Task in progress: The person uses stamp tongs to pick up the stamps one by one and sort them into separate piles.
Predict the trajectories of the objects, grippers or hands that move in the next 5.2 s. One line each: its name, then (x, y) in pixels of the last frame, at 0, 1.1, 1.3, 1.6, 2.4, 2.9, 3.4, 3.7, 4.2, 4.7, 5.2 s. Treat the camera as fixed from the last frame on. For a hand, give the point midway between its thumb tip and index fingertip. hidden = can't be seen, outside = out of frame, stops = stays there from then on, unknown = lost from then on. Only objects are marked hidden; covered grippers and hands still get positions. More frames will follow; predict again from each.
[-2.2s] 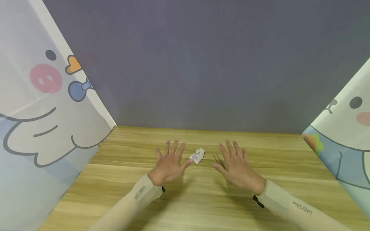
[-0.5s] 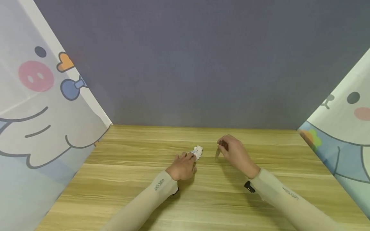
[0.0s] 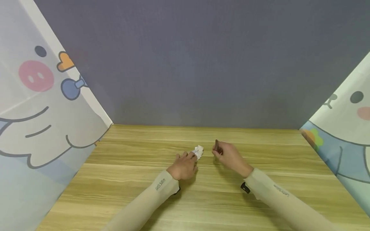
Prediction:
metal stamp tongs: (216, 146) (211, 136) (217, 134) (232, 134) (236, 134) (219, 138) (209, 140) (207, 140) (209, 137) (223, 132) (236, 132)
small white stamp: hidden (200, 148) (207, 149) (223, 149) (228, 153) stops
small white stamp: hidden hidden hidden hidden hidden hidden hidden hidden (200, 150) (211, 146) (224, 146)
right hand: (213, 154) (209, 137) (216, 135) (230, 134) (235, 136) (215, 142) (205, 144) (204, 144) (206, 139) (220, 134) (233, 135)

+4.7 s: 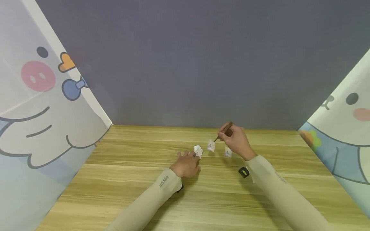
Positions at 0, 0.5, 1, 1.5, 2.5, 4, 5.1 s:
metal stamp tongs: (223, 132) (236, 132) (241, 137) (240, 138) (211, 141) (209, 139) (212, 138)
small white stamp: (211, 146) (224, 147) (231, 151) stops
right hand: (219, 135) (233, 136) (239, 141) (239, 141) (209, 144) (206, 143) (210, 140)

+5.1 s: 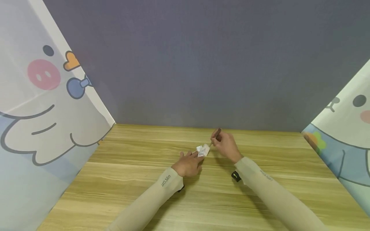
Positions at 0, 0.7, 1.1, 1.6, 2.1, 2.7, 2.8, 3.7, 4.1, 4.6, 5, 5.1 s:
metal stamp tongs: (215, 138) (241, 134) (243, 136) (240, 134) (216, 136) (207, 136) (207, 136) (204, 134) (209, 129) (204, 128) (190, 131) (188, 132)
small white stamp: (205, 150) (229, 148) (234, 149) stops
small white stamp: hidden hidden hidden hidden hidden hidden hidden (201, 149) (202, 144) (197, 142) (184, 146) (182, 147)
right hand: (213, 141) (239, 137) (242, 140) (237, 137) (212, 140) (205, 139) (204, 138) (201, 138) (205, 132) (201, 130) (186, 134) (184, 135)

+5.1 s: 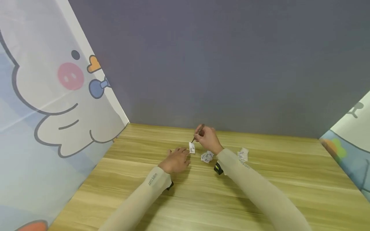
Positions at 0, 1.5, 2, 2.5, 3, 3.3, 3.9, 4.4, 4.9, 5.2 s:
metal stamp tongs: (198, 133) (206, 133) (218, 137) (216, 138) (218, 137) (218, 133) (202, 131) (191, 134) (192, 134) (196, 132)
small white stamp: (192, 148) (183, 149) (183, 149) (183, 149) (183, 149) (183, 149) (183, 149) hidden hidden hidden
small white stamp: hidden hidden hidden hidden (211, 151) (210, 147) (194, 145) (184, 147) (185, 148) (182, 147)
left hand: (190, 159) (185, 159) (206, 164) (209, 168) (209, 168) (209, 166) (191, 158) (186, 159) (186, 161) (185, 158)
right hand: (194, 136) (203, 135) (216, 140) (213, 142) (215, 140) (215, 136) (199, 133) (188, 137) (189, 136) (194, 135)

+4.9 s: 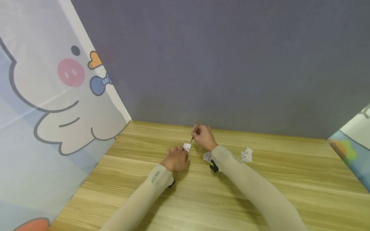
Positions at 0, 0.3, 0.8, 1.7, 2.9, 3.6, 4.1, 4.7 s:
metal stamp tongs: (195, 133) (199, 132) (215, 138) (220, 140) (217, 131) (199, 127) (191, 132) (196, 131)
small white stamp: hidden hidden hidden hidden (206, 146) (189, 142) (184, 146) (184, 145)
left hand: (188, 160) (187, 157) (201, 161) (212, 168) (202, 162) (184, 153) (185, 159) (185, 158)
right hand: (192, 135) (196, 134) (213, 140) (217, 144) (213, 134) (196, 128) (187, 134) (193, 131)

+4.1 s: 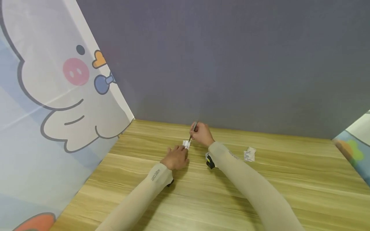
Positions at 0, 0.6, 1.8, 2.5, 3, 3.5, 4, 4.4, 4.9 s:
metal stamp tongs: (193, 131) (199, 130) (221, 139) (220, 140) (222, 134) (215, 131) (203, 131) (195, 132) (194, 133)
small white stamp: hidden hidden hidden (213, 153) (212, 147) (205, 143) (193, 144) (189, 145) (188, 144)
left hand: (188, 158) (188, 157) (209, 165) (210, 167) (209, 167) (198, 159) (189, 153) (187, 153) (187, 157)
right hand: (190, 133) (195, 130) (218, 141) (218, 142) (219, 136) (212, 133) (199, 133) (193, 134) (190, 134)

